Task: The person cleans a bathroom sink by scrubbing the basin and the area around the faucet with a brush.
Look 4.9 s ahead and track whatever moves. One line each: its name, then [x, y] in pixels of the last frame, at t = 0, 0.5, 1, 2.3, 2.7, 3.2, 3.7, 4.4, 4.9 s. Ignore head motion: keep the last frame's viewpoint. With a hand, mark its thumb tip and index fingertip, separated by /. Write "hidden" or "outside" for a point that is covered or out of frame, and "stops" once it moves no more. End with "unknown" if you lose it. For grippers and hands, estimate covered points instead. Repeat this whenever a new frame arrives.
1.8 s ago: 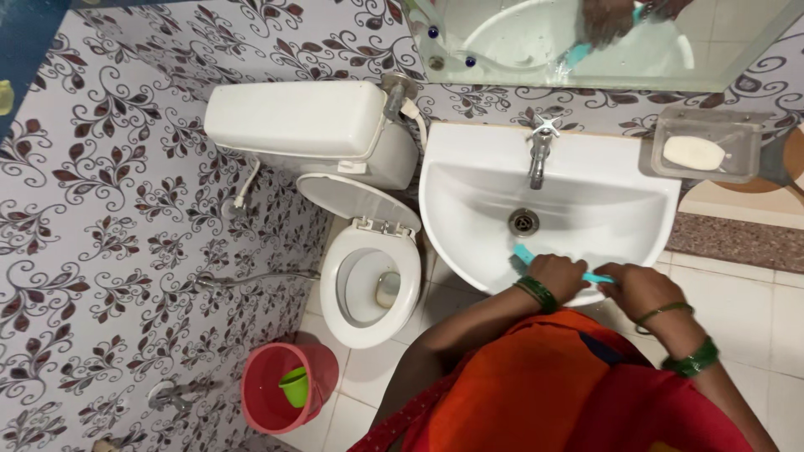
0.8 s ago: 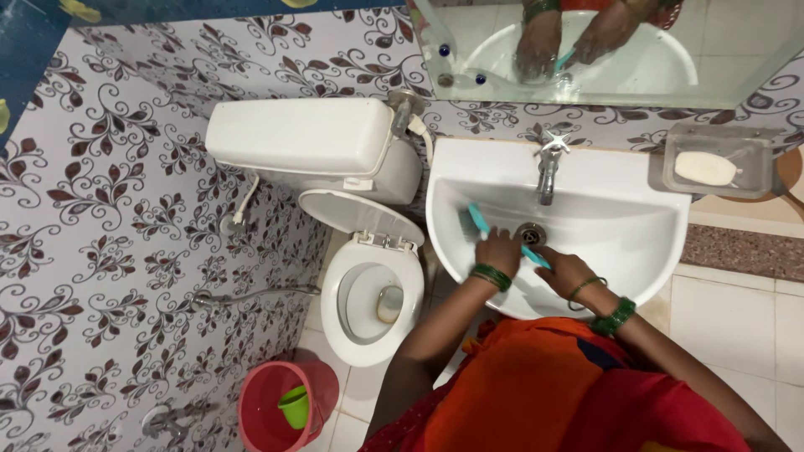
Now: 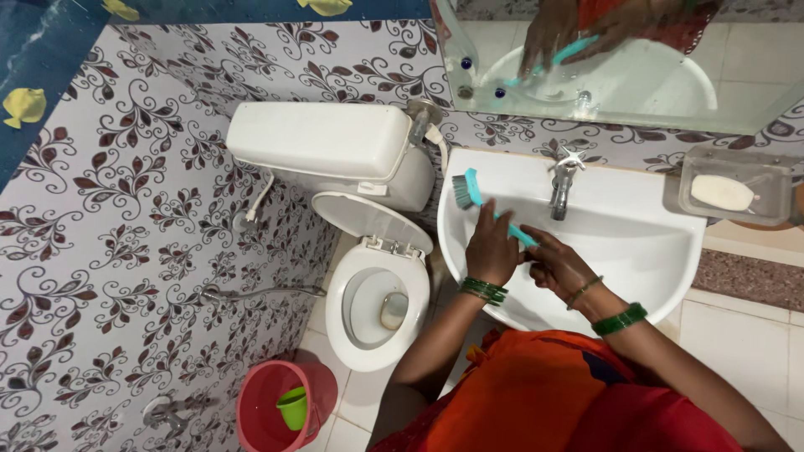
turquoise scrub brush: [499, 217] [527, 218] [486, 205] [502, 263] [527, 235] [504, 249] [506, 231] [589, 253] [680, 275]
left hand: [509, 239]/[508, 214] [545, 232]/[525, 205] [500, 217]/[482, 192] [521, 269]/[496, 251] [541, 253]/[520, 221] [519, 262]/[494, 233] [523, 250]/[500, 219] [610, 281]/[584, 240] [701, 304]/[680, 256]
right hand: [531, 247]/[521, 229] [544, 251]/[538, 232] [500, 232]/[497, 215] [529, 285]/[517, 280] [552, 278]/[543, 256] [532, 284]/[522, 267] [532, 269]/[527, 252] [626, 301]/[613, 285] [708, 331]/[699, 310]

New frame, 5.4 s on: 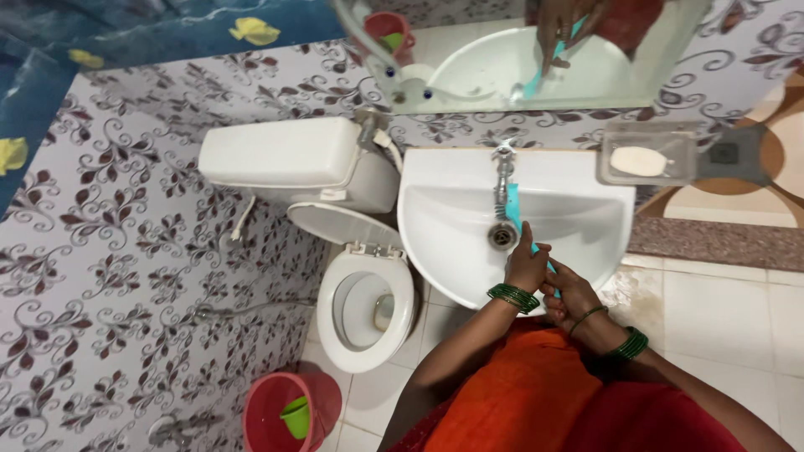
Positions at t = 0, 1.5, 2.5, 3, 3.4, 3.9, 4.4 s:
turquoise scrub brush: [528, 241] [545, 237] [498, 223] [486, 228] [602, 242] [520, 231] [470, 241]
left hand: [541, 253]/[522, 222] [564, 250]/[543, 225] [519, 233]/[504, 211] [507, 230]/[487, 220] [613, 245]/[607, 229] [537, 226]/[531, 215] [487, 230]/[485, 226]
right hand: [550, 273]/[543, 256] [585, 267]/[570, 256] [537, 247]/[524, 237] [518, 240]/[507, 231] [630, 257]/[623, 248] [545, 241]/[539, 233] [491, 252]/[485, 244]

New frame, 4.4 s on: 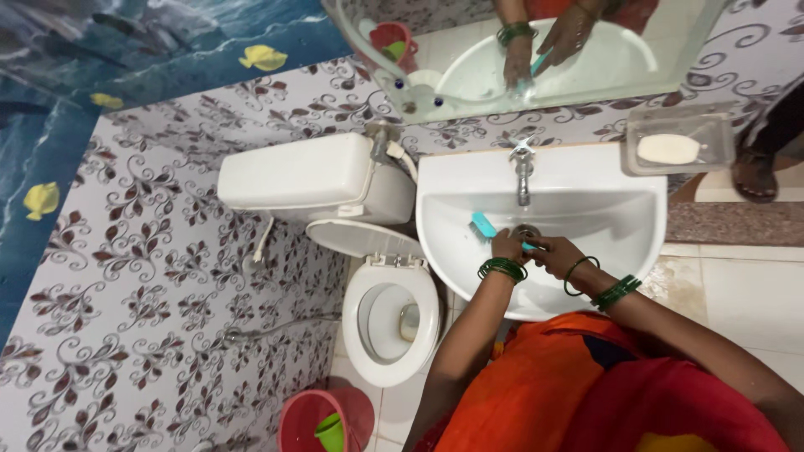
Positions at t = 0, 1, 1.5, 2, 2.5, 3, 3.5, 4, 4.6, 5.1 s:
turquoise scrub brush: [505, 240] [503, 243] [498, 244] [537, 240] [608, 243] [528, 242] [599, 238] [534, 266] [552, 250] [580, 259]
left hand: [523, 228]/[520, 223] [527, 243]/[506, 233] [522, 243]/[501, 231] [559, 245]/[546, 239] [635, 268]/[634, 262] [549, 251]/[543, 244] [611, 251]/[611, 234] [556, 276]/[550, 271] [581, 273]/[566, 245] [609, 281]/[590, 266]
right hand: [529, 252]/[522, 243] [540, 255]/[530, 246] [526, 256]/[520, 249] [559, 260]/[552, 246] [637, 263]/[637, 251] [552, 261]/[548, 251] [618, 259]/[617, 249] [564, 279]/[563, 274] [579, 263]/[577, 252] [601, 274]/[601, 260]

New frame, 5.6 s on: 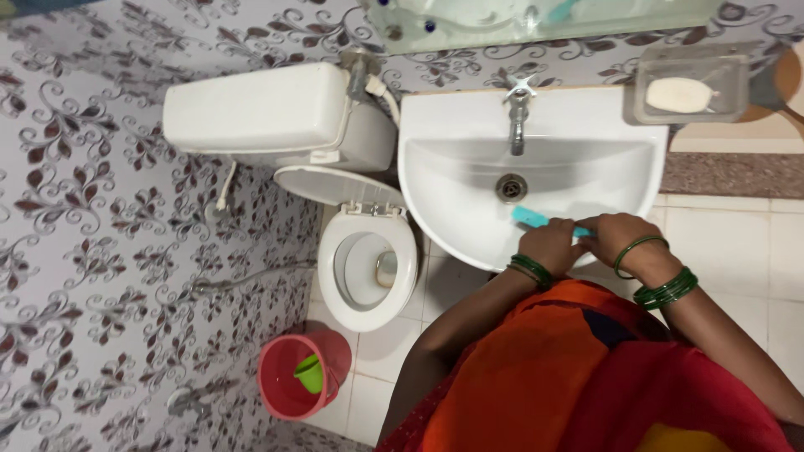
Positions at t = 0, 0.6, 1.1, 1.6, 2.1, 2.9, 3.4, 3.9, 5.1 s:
turquoise scrub brush: [557, 227] [500, 205] [609, 204] [508, 225] [552, 246] [512, 226] [606, 226] [496, 220] [515, 240]
left hand: [590, 245]/[575, 225] [524, 217]/[514, 204] [630, 232]/[623, 208] [544, 241]/[523, 232] [588, 259]/[560, 252] [543, 232]/[521, 228] [643, 246]/[621, 224] [526, 233]/[512, 225] [546, 264]/[527, 248]
right hand: [588, 241]/[579, 224] [525, 219]/[524, 204] [642, 229]/[627, 220] [537, 241]/[536, 224] [585, 255]/[585, 241] [543, 242]/[543, 229] [649, 233]/[650, 222] [524, 235]/[521, 220] [549, 257]/[542, 240]

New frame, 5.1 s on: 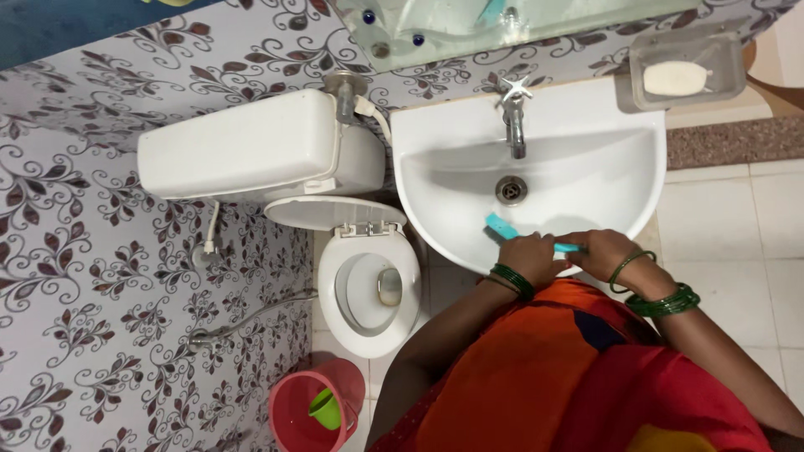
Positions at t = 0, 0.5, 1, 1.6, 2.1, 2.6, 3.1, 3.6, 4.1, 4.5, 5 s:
turquoise scrub brush: [530, 244] [600, 229] [556, 262] [589, 246] [557, 253] [537, 209] [525, 208] [516, 211] [553, 239] [588, 241] [505, 231]
left hand: [566, 265]/[543, 251] [631, 275]/[623, 223] [572, 270]/[566, 263] [629, 261]/[610, 246] [594, 261]/[573, 250] [553, 215]/[546, 208] [557, 216]/[540, 208] [543, 226]/[529, 218] [571, 243]/[561, 245] [599, 247]/[587, 245] [518, 234]/[506, 234]
right hand: [568, 258]/[558, 241] [640, 257]/[629, 239] [598, 277]/[579, 257] [637, 261]/[616, 243] [598, 261]/[578, 243] [568, 220]/[558, 214] [553, 212]/[544, 204] [543, 210]/[529, 208] [595, 237]/[576, 231] [605, 255]/[598, 238] [525, 241]/[515, 227]

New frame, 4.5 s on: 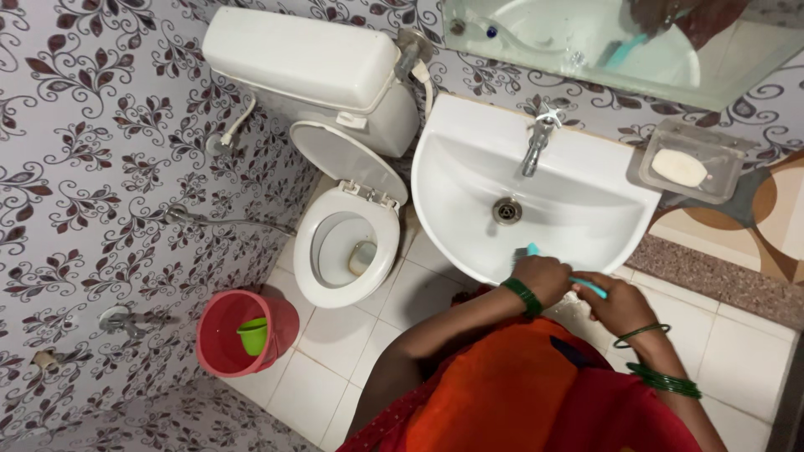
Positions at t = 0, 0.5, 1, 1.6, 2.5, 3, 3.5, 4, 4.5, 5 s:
turquoise scrub brush: [563, 275] [497, 236] [589, 283] [505, 255] [559, 280] [550, 274] [615, 255] [563, 233] [581, 231] [516, 227]
left hand: [570, 285]/[561, 281] [507, 244]/[497, 241] [595, 297]/[596, 287] [519, 269]/[502, 261] [567, 299]/[555, 291] [559, 289]/[553, 280] [617, 283]/[627, 261] [570, 260]/[572, 235] [587, 249]/[589, 234] [524, 240]/[527, 228]
right hand: [572, 289]/[572, 276] [510, 250]/[507, 238] [598, 300]/[604, 297] [521, 267]/[517, 261] [569, 299]/[569, 286] [578, 297]/[563, 280] [627, 285]/[625, 267] [578, 258]/[571, 241] [600, 258]/[589, 241] [534, 249]/[528, 235]

